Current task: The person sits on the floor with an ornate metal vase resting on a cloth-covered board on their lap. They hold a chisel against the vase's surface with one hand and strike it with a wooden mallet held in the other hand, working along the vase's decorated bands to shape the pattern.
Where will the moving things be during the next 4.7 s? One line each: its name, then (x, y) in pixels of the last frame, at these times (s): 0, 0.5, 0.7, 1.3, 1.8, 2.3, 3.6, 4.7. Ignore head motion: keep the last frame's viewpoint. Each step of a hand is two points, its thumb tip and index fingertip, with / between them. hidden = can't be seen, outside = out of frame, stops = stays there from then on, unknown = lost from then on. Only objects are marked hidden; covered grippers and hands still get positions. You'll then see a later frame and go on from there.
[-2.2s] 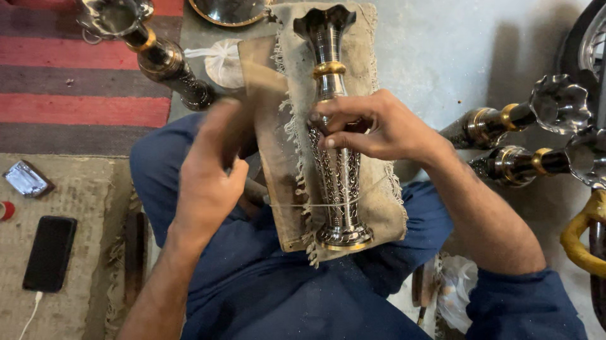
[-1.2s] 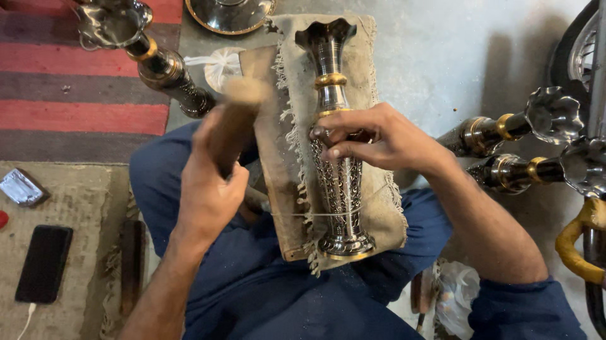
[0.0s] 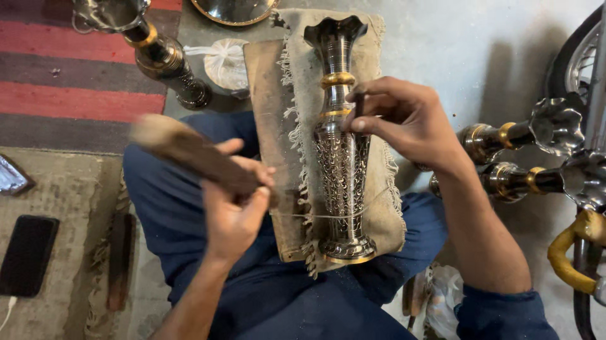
wooden mallet stick: (208, 162) (245, 139) (246, 126) (239, 129) (244, 116) (241, 110) (247, 122) (250, 111)
small metal chisel: (358, 108) (328, 113) (329, 116) (325, 114) (324, 114) (323, 115) (323, 118) (332, 116)
left hand: (264, 189)/(236, 147) (253, 180)/(240, 136) (249, 170)/(231, 114) (237, 161)/(227, 115) (240, 154)/(238, 94) (238, 144)/(228, 89) (235, 150)/(243, 96) (235, 144)/(244, 82)
right hand: (358, 126)/(355, 95) (335, 133)/(321, 100) (333, 134)/(321, 99) (329, 132)/(321, 95) (329, 133)/(320, 97) (330, 133)/(320, 97) (329, 135)/(315, 104) (339, 132)/(329, 98)

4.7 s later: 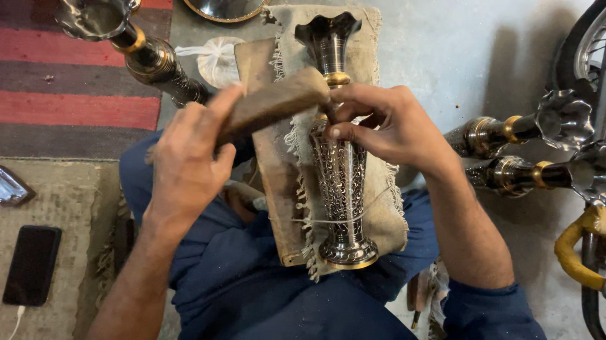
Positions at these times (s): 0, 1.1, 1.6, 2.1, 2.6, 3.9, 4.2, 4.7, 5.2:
wooden mallet stick: (246, 113) (242, 103) (230, 76) (241, 101) (211, 86) (216, 103) (229, 90) (236, 106) (214, 82)
left hand: (232, 147)/(238, 85) (223, 126)/(239, 67) (232, 124)/(219, 54) (217, 125)/(236, 70) (219, 133)/(234, 74) (228, 146)/(206, 85) (223, 135)/(213, 68) (214, 126)/(229, 72) (223, 126)/(199, 59)
right hand: (338, 131)/(326, 97) (336, 122)/(332, 86) (335, 126)/(328, 90) (334, 124)/(327, 94) (332, 131)/(324, 94) (330, 135)/(327, 101) stops

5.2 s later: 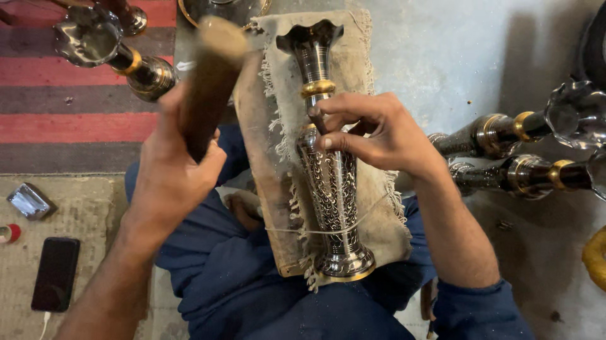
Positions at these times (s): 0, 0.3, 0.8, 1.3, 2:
wooden mallet stick: (205, 97) (230, 121) (210, 136) (244, 214) (248, 219)
small metal chisel: (321, 127) (320, 128) (325, 125) (365, 121) (454, 166)
engraved metal vase with gold bands: (329, 165) (329, 165) (329, 165) (329, 165) (345, 161)
left hand: (218, 139)/(190, 76) (210, 145)/(224, 92) (199, 155)/(212, 105) (258, 223)/(250, 177) (393, 271)/(401, 267)
right hand: (326, 144)/(317, 109) (323, 145)/(314, 111) (332, 141)/(321, 112) (349, 131)/(365, 105) (453, 163)/(453, 153)

